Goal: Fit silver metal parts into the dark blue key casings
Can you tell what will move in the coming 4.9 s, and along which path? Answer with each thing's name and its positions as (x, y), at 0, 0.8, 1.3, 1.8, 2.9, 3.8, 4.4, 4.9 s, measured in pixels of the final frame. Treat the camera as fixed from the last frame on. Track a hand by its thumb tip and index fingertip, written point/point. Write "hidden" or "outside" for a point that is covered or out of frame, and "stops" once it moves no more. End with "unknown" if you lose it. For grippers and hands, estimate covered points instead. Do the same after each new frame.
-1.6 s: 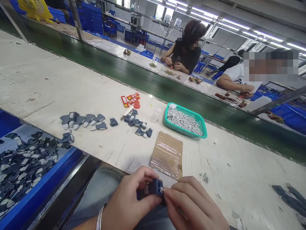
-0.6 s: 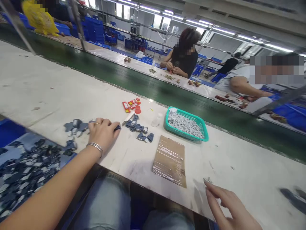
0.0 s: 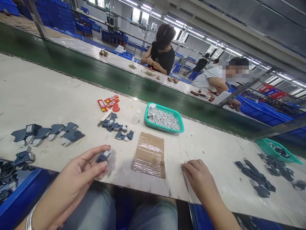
dark blue key casing: (103, 157) (118, 183) (119, 184) (119, 185) (123, 190) (137, 188) (132, 193) hidden
small silver metal part: hidden hidden hidden hidden (153, 161) (143, 189) (136, 195) hidden
left hand: (109, 159)/(109, 146) (117, 169)/(121, 167) (117, 172)/(122, 170) (119, 172)/(123, 169) (128, 194)/(131, 178) (138, 196)/(141, 177) (132, 198)/(137, 183) (92, 140)/(94, 133)
right hand: (184, 165)/(183, 168) (183, 165)/(181, 165) (180, 166)/(181, 168) (180, 168)/(178, 165) (156, 161)/(154, 164) (150, 192)/(144, 192) (143, 201)/(134, 203) (181, 187)/(178, 177)

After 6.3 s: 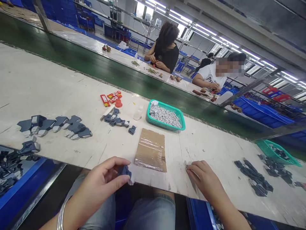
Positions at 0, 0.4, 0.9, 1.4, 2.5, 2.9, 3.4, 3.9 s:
dark blue key casing: (126, 174) (127, 179) (125, 180) (126, 180) (131, 181) (133, 179) (137, 183) (134, 188)
small silver metal part: hidden hidden hidden (164, 169) (155, 156) (154, 155) (144, 182) (140, 188)
left hand: (129, 173)/(129, 164) (135, 187)/(134, 174) (133, 186)/(132, 177) (135, 181)/(137, 176) (135, 186)/(137, 174) (133, 184)/(135, 169) (137, 189)/(140, 171) (134, 194)/(139, 181)
right hand: (188, 169)/(187, 170) (189, 172)/(187, 171) (189, 173)/(187, 173) (168, 171)/(166, 172) (159, 156)/(159, 165) (159, 155)/(158, 166) (150, 186)/(145, 189) (145, 194)/(138, 196)

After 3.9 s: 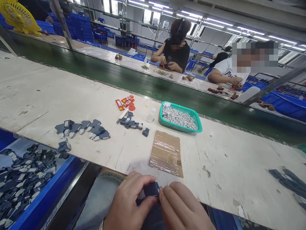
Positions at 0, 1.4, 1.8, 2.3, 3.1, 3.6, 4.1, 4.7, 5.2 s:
dark blue key casing: (151, 190) (105, 135) (105, 135) (105, 135) (105, 135) (105, 135) (105, 135) hidden hidden
dark blue key casing: (145, 132) (145, 132) (147, 132) (145, 154) (156, 179) (168, 183) (163, 186) (115, 137) hidden
small silver metal part: hidden hidden hidden hidden (181, 160) (179, 180) (171, 188) hidden hidden
left hand: (152, 196)/(156, 183) (165, 163)/(168, 154) (148, 135)/(148, 130) (147, 155)/(148, 148) (159, 184)/(158, 169) (168, 191)/(168, 175) (164, 191)/(166, 178) (118, 138)/(116, 132) (128, 130)/(130, 123)
right hand: (164, 196)/(157, 198) (207, 167)/(204, 172) (205, 172)/(202, 170) (206, 174)/(202, 176) (185, 163)/(186, 174) (185, 184)/(183, 187) (180, 195)/(172, 197) (211, 169)/(209, 167) (205, 166)/(202, 166)

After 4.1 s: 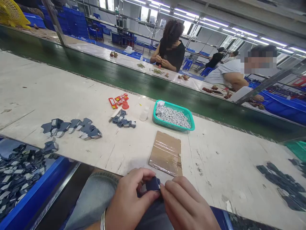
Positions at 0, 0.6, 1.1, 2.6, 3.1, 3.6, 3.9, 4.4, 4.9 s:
dark blue key casing: (153, 185) (107, 136) hidden (100, 135) stops
dark blue key casing: hidden hidden hidden (134, 174) (154, 181) (150, 185) (144, 179) (123, 154) (107, 135)
dark blue key casing: hidden hidden hidden (120, 124) (120, 124) (120, 124) (120, 124) (123, 123) (135, 153)
small silver metal part: hidden hidden hidden (170, 159) (168, 175) (156, 185) (150, 181) hidden hidden
left hand: (154, 189)/(156, 176) (110, 137)/(108, 131) (121, 128)/(123, 122) (139, 176)/(145, 165) (155, 189)/(156, 174) (152, 193)/(154, 177) (143, 181)/(147, 172) (123, 128)/(125, 123) (134, 154)/(134, 148)
right hand: (168, 193)/(160, 195) (202, 166)/(200, 165) (197, 164)/(194, 163) (173, 162)/(174, 172) (172, 179)/(169, 180) (165, 193)/(157, 193) (160, 194)/(149, 184) (206, 179)/(204, 173) (206, 175)/(203, 176)

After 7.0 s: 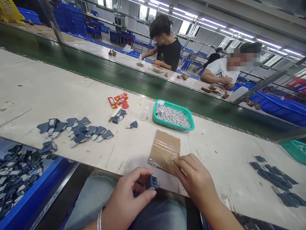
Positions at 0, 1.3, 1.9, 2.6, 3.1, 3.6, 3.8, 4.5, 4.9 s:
dark blue key casing: (153, 182) (113, 134) stops
dark blue key casing: (133, 125) (133, 125) (139, 139) (142, 168) (143, 169) (145, 172) (147, 175) (133, 176) (142, 179)
small silver metal part: hidden hidden hidden hidden hidden hidden (197, 174) (170, 156) (171, 157)
left hand: (152, 190)/(153, 175) (119, 134)/(119, 128) (140, 141)/(142, 135) (142, 171)/(144, 164) (144, 172)/(145, 164) (145, 175)/(148, 167) (147, 181)/(148, 167) (142, 180)/(138, 172) (146, 185)/(147, 171)
right hand: (175, 164)/(173, 169) (191, 189)/(187, 175) (207, 171)/(203, 169) (200, 172)/(197, 169) (199, 172)/(196, 170) (200, 177)/(196, 176) (200, 176)/(198, 178) (173, 158)/(172, 167) (174, 158)/(174, 163)

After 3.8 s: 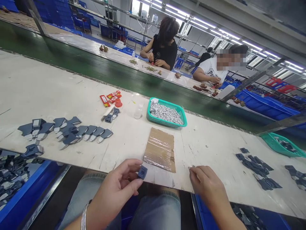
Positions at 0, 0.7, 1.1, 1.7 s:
dark blue key casing: (142, 172) (126, 174) (135, 176) (144, 182)
small silver metal part: (189, 168) (164, 153) (165, 154) (150, 180)
left hand: (141, 178)/(143, 164) (136, 178)/(132, 170) (141, 182)/(142, 169) (146, 191)/(147, 175)
right hand: (192, 170)/(190, 172) (167, 155)/(166, 163) (168, 154)/(168, 159) (157, 184)/(150, 186)

